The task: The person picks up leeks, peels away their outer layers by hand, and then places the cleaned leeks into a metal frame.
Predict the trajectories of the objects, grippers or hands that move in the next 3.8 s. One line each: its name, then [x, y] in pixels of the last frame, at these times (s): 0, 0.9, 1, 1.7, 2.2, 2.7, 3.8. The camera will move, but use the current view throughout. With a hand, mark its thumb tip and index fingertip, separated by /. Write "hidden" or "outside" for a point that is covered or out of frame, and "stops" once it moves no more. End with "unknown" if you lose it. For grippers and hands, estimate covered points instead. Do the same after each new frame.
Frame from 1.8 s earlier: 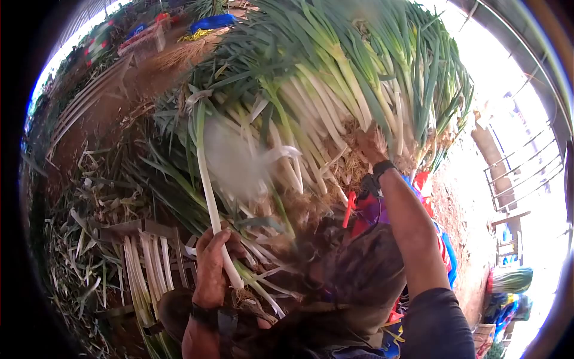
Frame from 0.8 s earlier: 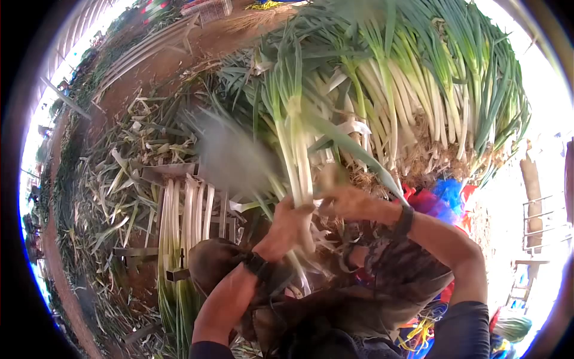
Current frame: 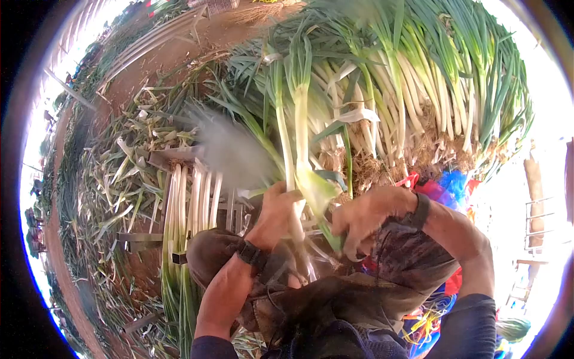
leek: [285, 144] [305, 155] [305, 156] [288, 172] [291, 182] [277, 176] [271, 167]
thick leek: [301, 135] [318, 146] [318, 147] [303, 177] [307, 182] [289, 184] [285, 175]
left hand: [303, 193]/[301, 183] [328, 211]/[327, 200] [327, 209]/[325, 202] [307, 174]/[308, 174] [309, 192]/[312, 185] [293, 178]/[302, 183] [288, 179]/[289, 174]
right hand: [342, 258]/[340, 253] [316, 162]/[317, 154] [318, 167]/[320, 158] [314, 267]/[309, 261] [323, 173]/[314, 166] [325, 166]/[321, 169] [297, 255]/[310, 219]

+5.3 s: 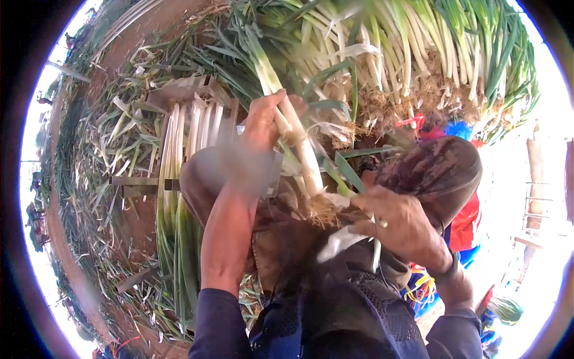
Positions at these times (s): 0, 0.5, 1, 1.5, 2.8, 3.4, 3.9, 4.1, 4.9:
leek: [266, 90] [270, 86] [257, 89] [265, 92] [278, 59] [307, 86] [298, 84] [286, 96] [281, 104]
thick leek: [284, 108] [292, 103] [280, 108] [284, 105] [295, 66] [323, 78] [315, 85] [303, 96] [294, 105]
leek: hidden hidden hidden hidden [403, 31] [381, 47] [328, 74] [315, 90] [309, 103]
left hand: [279, 88]/[290, 92] [280, 84]/[299, 85] [275, 88]/[282, 88] [289, 95]/[290, 97] [309, 91]/[307, 71] [339, 111]/[336, 112] [328, 96]/[339, 101] [321, 110]/[330, 114] [313, 122]/[319, 129]
right hand: [356, 230]/[354, 201] [333, 198]/[320, 164] [351, 247]/[351, 219] [318, 185]/[330, 180] [405, 70]/[406, 63] [382, 83]/[391, 83] [346, 133]/[353, 118] [333, 161]/[338, 145] [383, 203]/[369, 186]

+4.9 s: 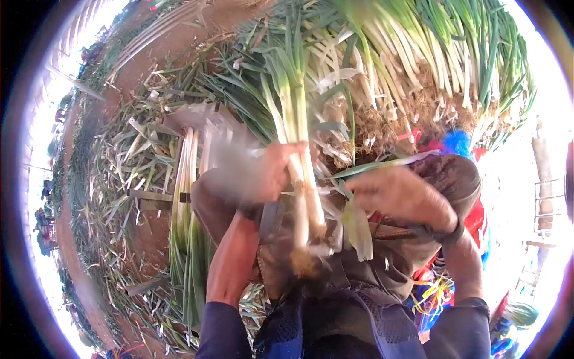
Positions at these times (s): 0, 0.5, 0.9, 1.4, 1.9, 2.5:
leek: [279, 127] [271, 181] [270, 187] [266, 208] [264, 211] [263, 218]
thick leek: [290, 127] [287, 178] [284, 184] [281, 204] [278, 207] [277, 214]
leek: [302, 126] [299, 176] [302, 192] [296, 203] [296, 216] [294, 224]
left hand: [306, 142]/[313, 148] [302, 225]/[298, 207] [291, 245]/[289, 225] [291, 263]/[286, 242] [288, 269]/[283, 247] [287, 274]/[284, 254]
right hand: [368, 208]/[355, 193] [299, 136]/[314, 139] [331, 117]/[340, 119] [301, 170]/[310, 168] [312, 155]/[324, 155] [342, 139]/[344, 142]

